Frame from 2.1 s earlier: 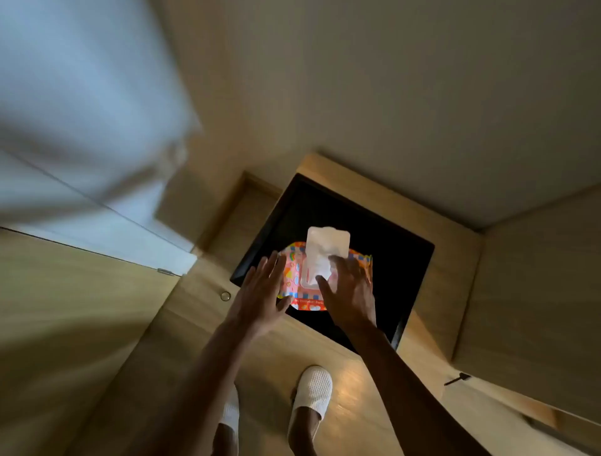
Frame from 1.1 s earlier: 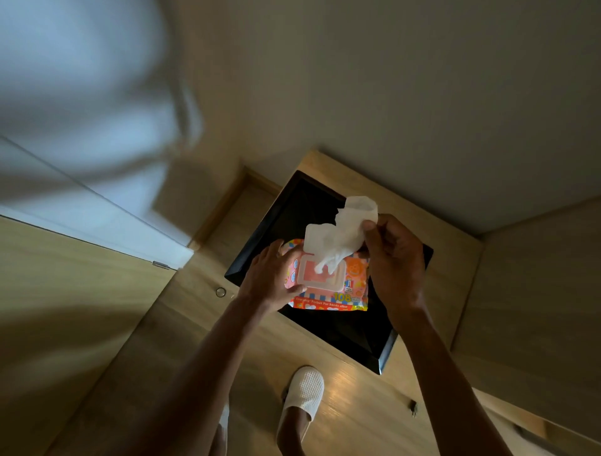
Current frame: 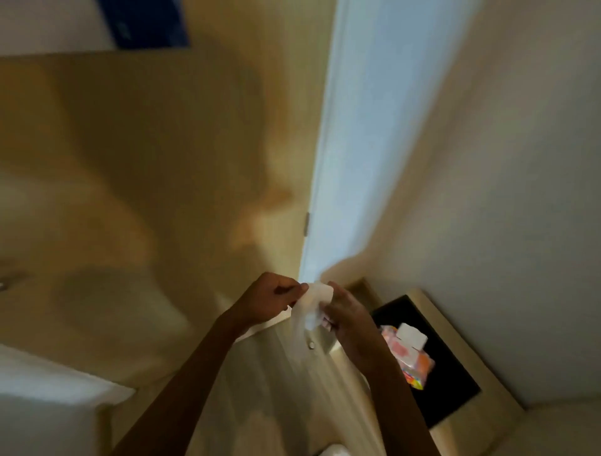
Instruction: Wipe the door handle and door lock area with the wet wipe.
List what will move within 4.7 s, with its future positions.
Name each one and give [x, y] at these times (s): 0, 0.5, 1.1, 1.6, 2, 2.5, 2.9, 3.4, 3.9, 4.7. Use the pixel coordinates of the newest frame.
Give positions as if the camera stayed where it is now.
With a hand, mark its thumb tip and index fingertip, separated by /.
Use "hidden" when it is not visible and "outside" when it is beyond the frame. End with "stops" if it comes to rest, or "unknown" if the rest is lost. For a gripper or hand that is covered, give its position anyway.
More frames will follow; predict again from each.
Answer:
white wet wipe: [310, 308] [147, 361] [57, 411] [30, 449] outside outside outside outside outside outside
left hand: [297, 288]/[294, 307] [119, 327]/[128, 332] [30, 401]/[14, 364] outside outside outside outside outside outside outside
right hand: [317, 304]/[318, 286] [184, 331]/[183, 316] [81, 400]/[89, 357] [62, 400]/[66, 398] outside outside unknown

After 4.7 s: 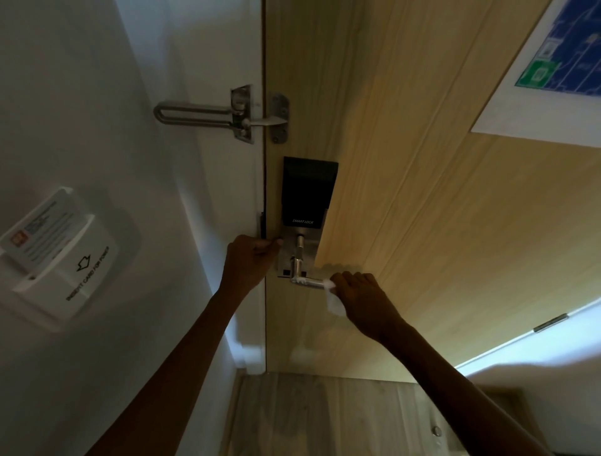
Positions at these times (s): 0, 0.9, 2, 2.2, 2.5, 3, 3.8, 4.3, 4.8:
white wet wipe: [334, 297] [369, 285] [339, 276] [327, 287] [313, 279] [350, 287] [341, 284] [335, 266] [305, 267]
right hand: [338, 300]/[334, 284] [375, 268]/[367, 267] [344, 272]/[344, 261] [317, 275]/[313, 273] [318, 273]/[318, 283] [334, 282]/[329, 275] [341, 289]/[338, 278] [336, 260]/[340, 253] [308, 264]/[308, 266]

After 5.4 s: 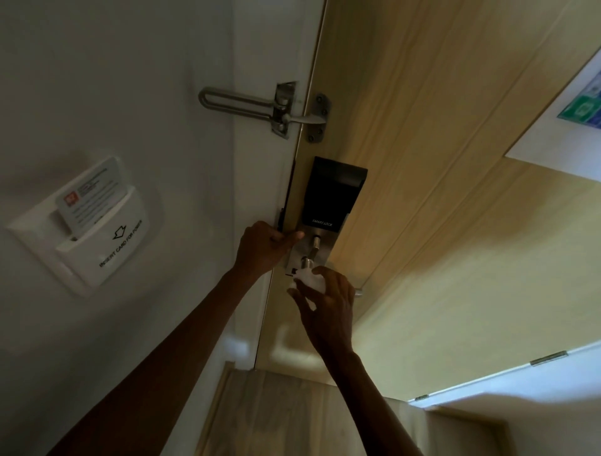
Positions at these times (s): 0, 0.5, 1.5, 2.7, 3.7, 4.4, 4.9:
white wet wipe: [310, 281] [309, 269] [318, 280] [298, 276] [386, 300] [308, 270] [308, 276]
right hand: [293, 294]/[301, 283] [309, 294]/[303, 273] [314, 268]/[322, 288] [298, 289]/[299, 281] [397, 291]/[401, 285] [308, 277]/[312, 267] [310, 294]/[312, 274]

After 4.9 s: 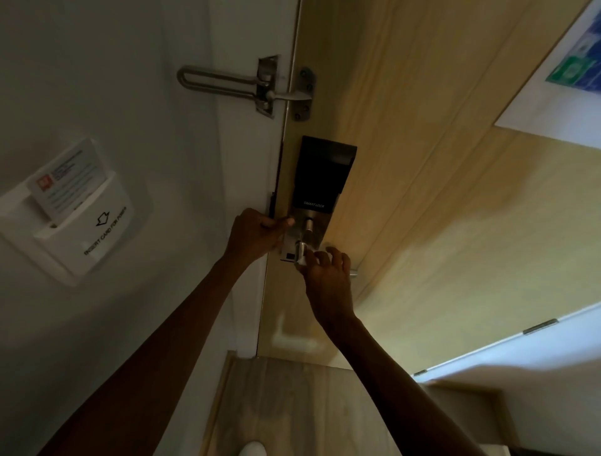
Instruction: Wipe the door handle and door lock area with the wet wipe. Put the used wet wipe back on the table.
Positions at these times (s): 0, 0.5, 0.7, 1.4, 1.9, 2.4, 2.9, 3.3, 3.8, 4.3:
white wet wipe: [304, 260] [362, 277] [396, 288] [316, 267] [350, 308] [306, 273] [349, 285] [362, 279] [446, 333] outside
left hand: [291, 220]/[284, 234] [291, 221]/[283, 238] [291, 221]/[283, 237] [291, 221]/[284, 238] [290, 220]/[282, 237] [288, 219]/[281, 230] [290, 219]/[280, 233] [290, 221]/[281, 238] [358, 301]/[357, 304] outside/[535, 455]
right hand: [308, 277]/[308, 258] [361, 285]/[361, 281] [392, 279]/[392, 286] [320, 254]/[317, 268] [351, 302]/[342, 299] [308, 279]/[307, 274] [357, 282]/[363, 275] [369, 278]/[371, 267] [458, 332]/[457, 322] outside

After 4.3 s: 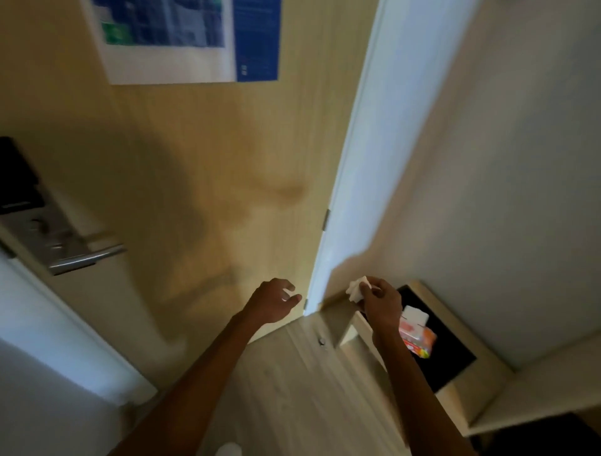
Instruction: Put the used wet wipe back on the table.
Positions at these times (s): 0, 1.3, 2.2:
white wet wipe: [357, 289] [462, 339] [457, 342]
left hand: [301, 297]/[293, 293] [422, 297]/[416, 287] [421, 320]/[414, 310]
right hand: [362, 285]/[362, 280] [469, 341]/[468, 337] [463, 344]/[462, 342]

